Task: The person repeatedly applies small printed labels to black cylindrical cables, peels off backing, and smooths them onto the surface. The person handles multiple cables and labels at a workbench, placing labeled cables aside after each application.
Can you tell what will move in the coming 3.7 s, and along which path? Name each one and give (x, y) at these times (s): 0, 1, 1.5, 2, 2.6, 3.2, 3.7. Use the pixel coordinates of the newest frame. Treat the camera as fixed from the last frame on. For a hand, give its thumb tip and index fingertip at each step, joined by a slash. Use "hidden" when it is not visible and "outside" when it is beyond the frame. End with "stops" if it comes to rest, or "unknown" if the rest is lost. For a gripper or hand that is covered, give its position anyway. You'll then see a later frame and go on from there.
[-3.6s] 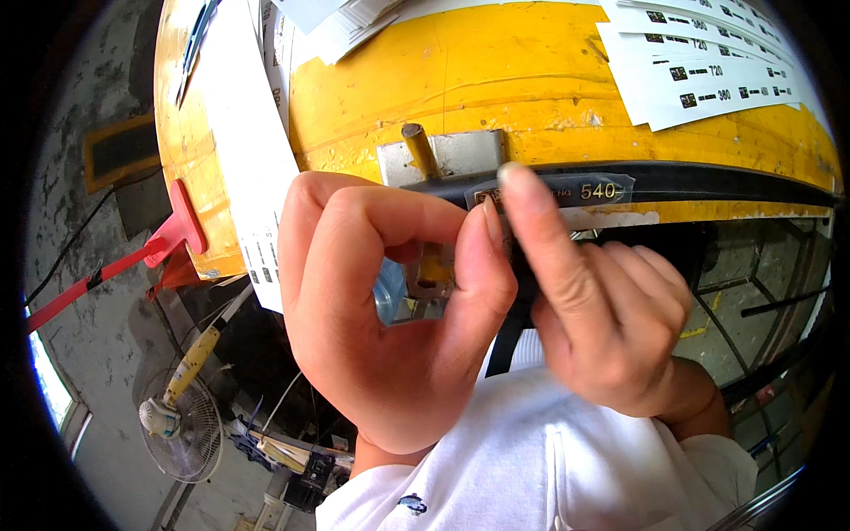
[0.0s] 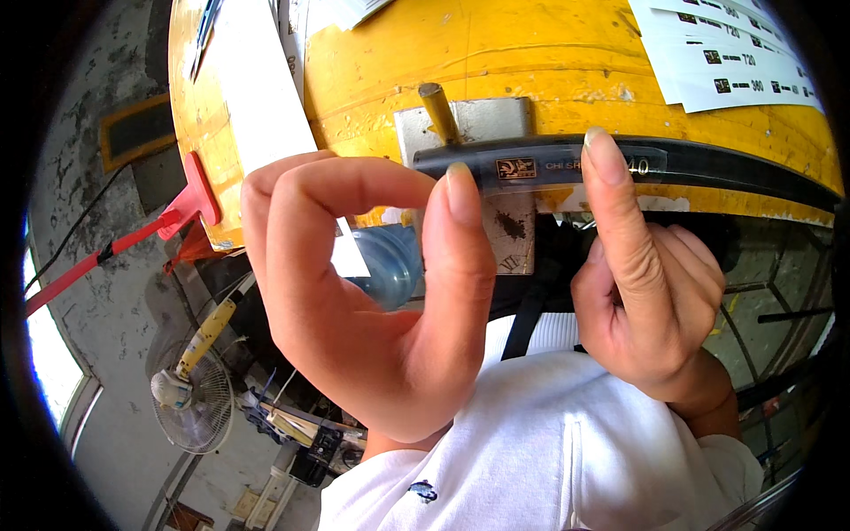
long black rod: (651, 161) (634, 178) (713, 210) hidden hidden hidden outside
clear label film with gold 540 print: (564, 165) (574, 157) (588, 166) (697, 478) (701, 497) (700, 483) (718, 444)
left hand: (444, 165)/(417, 188) (422, 154)/(411, 165) (418, 160)/(410, 190) outside/(590, 457) (644, 523)/(664, 483) outside/(656, 497) (657, 491)/(665, 467)
right hand: (639, 232)/(615, 156) (643, 248)/(586, 139) (742, 201)/(747, 136) unknown

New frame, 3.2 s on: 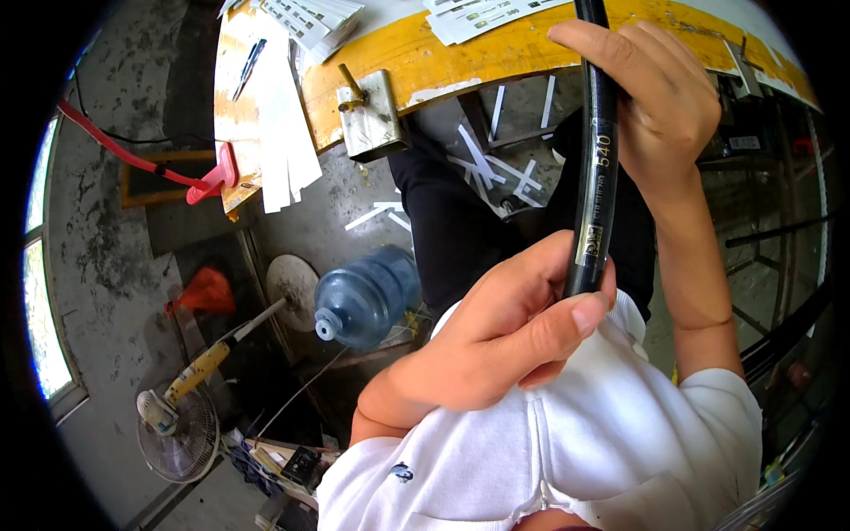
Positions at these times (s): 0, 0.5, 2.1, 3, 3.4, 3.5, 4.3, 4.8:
long black rod: hidden hidden hidden hidden outside outside outside (559, 36)
clear label film with gold 540 print: (598, 199) (599, 178) hidden hidden hidden hidden hidden hidden
left hand: (611, 300)/(604, 300) (600, 292)/(598, 274) (676, 301)/(684, 272) (726, 341)/(730, 299) (735, 369)/(766, 312) (733, 363)/(767, 306) outside (512, 52)/(512, 16)
right hand: (573, 50)/(554, 17) (587, 209)/(565, 170) (777, 222)/(786, 210) (763, 222)/(774, 224) (699, 55)/(697, 38) (692, 39)/(688, 20) outside (704, 46)/(681, 18)

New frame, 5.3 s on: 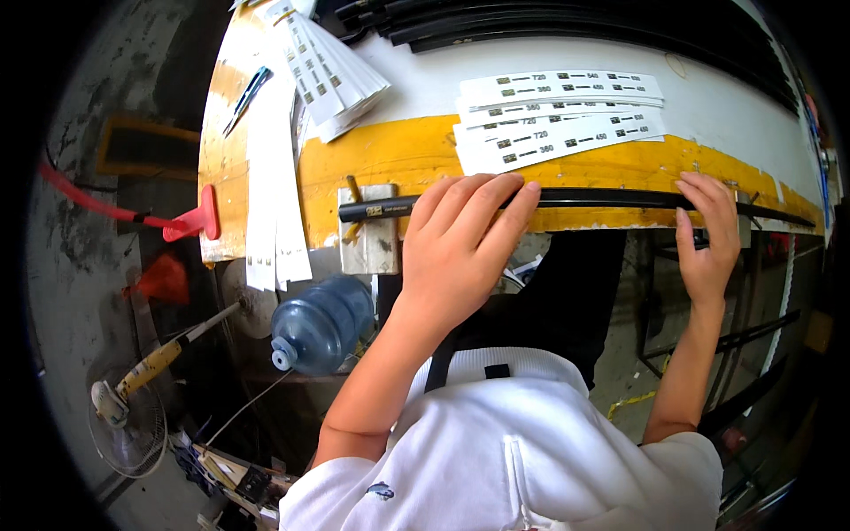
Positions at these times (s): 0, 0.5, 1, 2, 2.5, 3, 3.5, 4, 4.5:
long black rod: (584, 198) (605, 199) stops
white label backing sheet: (564, 141) (573, 143) (583, 140) (306, 104) (269, 168) stops
left hand: (517, 218)/(532, 189) (535, 181)/(525, 153) (514, 167)/(498, 145) (271, 196)/(272, 184) (586, 262)/(558, 180) (599, 246)/(552, 167) (599, 241)/(555, 170) stops
right hand: (686, 205)/(683, 180) (618, 153)/(618, 130) (638, 146)/(637, 133) (671, 175)/(666, 161) (633, 155)/(633, 139) (604, 156)/(606, 133) (611, 144)/(617, 131) (609, 155)/(614, 140) (607, 129)/(614, 128)

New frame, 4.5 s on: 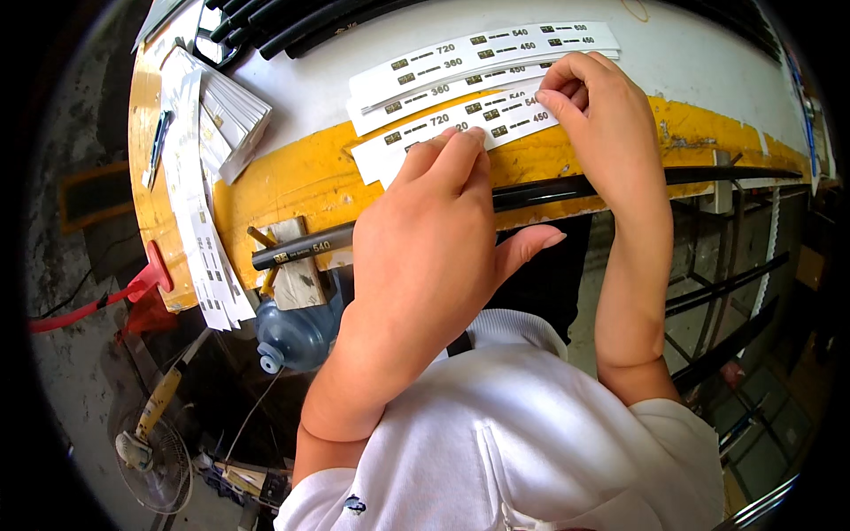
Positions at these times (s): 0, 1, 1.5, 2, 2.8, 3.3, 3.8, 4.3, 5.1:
clear label film with gold 540 print: (511, 108) (526, 311) (432, 359) (363, 333) (316, 245) (322, 246) stops
left hand: (538, 237)/(477, 160) (477, 360)/(453, 258) (393, 371)/(386, 353) (327, 341)/(311, 345) (288, 255)/(276, 270) (286, 255)/(275, 275) (287, 259)/(276, 282) stops
right hand: (546, 93)/(556, 90) (589, 287)/(605, 282) (491, 348)/(497, 344) (414, 325)/(410, 330) (360, 234)/(336, 234) (367, 239)/(339, 225) (374, 246)/(347, 232) (371, 249)/(346, 239) (370, 248)/(332, 238)

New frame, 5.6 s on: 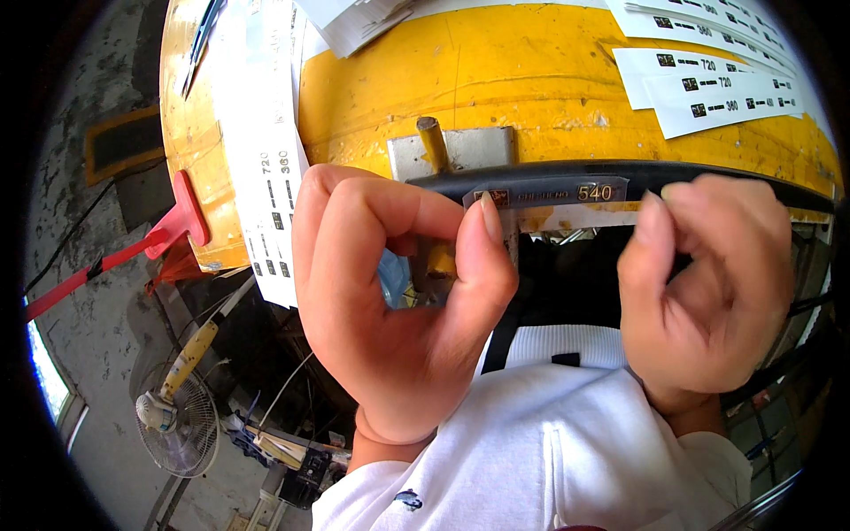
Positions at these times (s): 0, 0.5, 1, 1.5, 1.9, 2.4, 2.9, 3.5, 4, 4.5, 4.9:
long black rod: (637, 178) (637, 178) (637, 178) (637, 178) (637, 178) (637, 178) (637, 178) (637, 178) (654, 179) (654, 198) (639, 166)
clear label film with gold 540 print: (547, 194) (539, 196) (558, 249) (543, 310) (524, 343) (475, 287) (472, 285) (473, 278) stops
left hand: (459, 199)/(432, 242) (452, 197)/(433, 239) (510, 273)/(464, 291) (492, 417)/(436, 363) (439, 429)/(414, 360) (315, 317)/(348, 264) (306, 314)/(341, 257) (309, 313)/(342, 254) (321, 320)/(352, 264) (320, 324)/(363, 272) unknown
right hand: (612, 244)/(613, 206) (589, 275)/(562, 205) (668, 230)/(670, 166) (673, 287)/(699, 185) (664, 299)/(681, 223) (625, 239)/(582, 186) (637, 240)/(600, 199) (655, 228)/(653, 189) (628, 189)/(639, 175) (626, 194)/(622, 173) (618, 203)/(617, 200)

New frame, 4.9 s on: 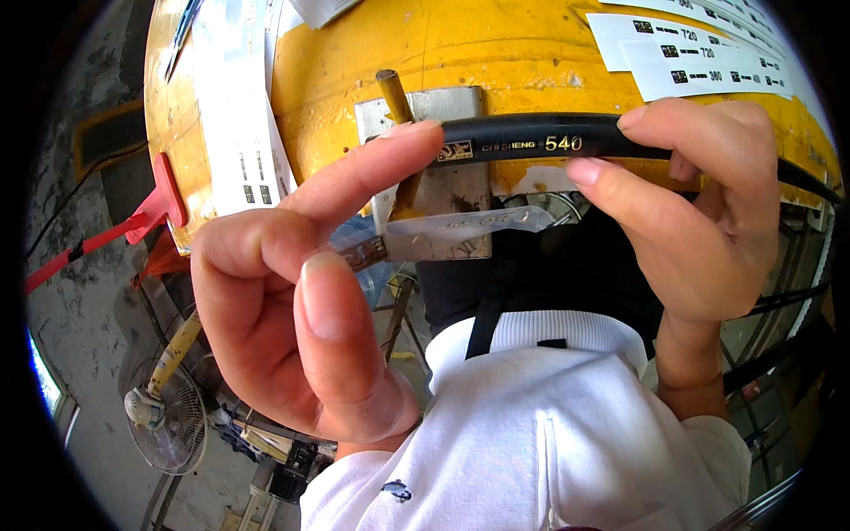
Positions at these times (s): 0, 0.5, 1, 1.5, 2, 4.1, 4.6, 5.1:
long black rod: (624, 138) (623, 137) (625, 137) (622, 139) (653, 149) (653, 149) (653, 149) (575, 132)
clear label film with gold 540 print: (442, 235) (444, 232) (441, 230) (441, 228) (446, 277) (502, 193) (514, 189) (516, 173)
right hand: (601, 170)/(598, 159) (600, 166)/(592, 152) (594, 173)/(591, 161) (591, 177)/(645, 191) (592, 330)/(676, 294) (577, 196)/(604, 211) (570, 226)/(607, 218) (576, 177)/(606, 186)

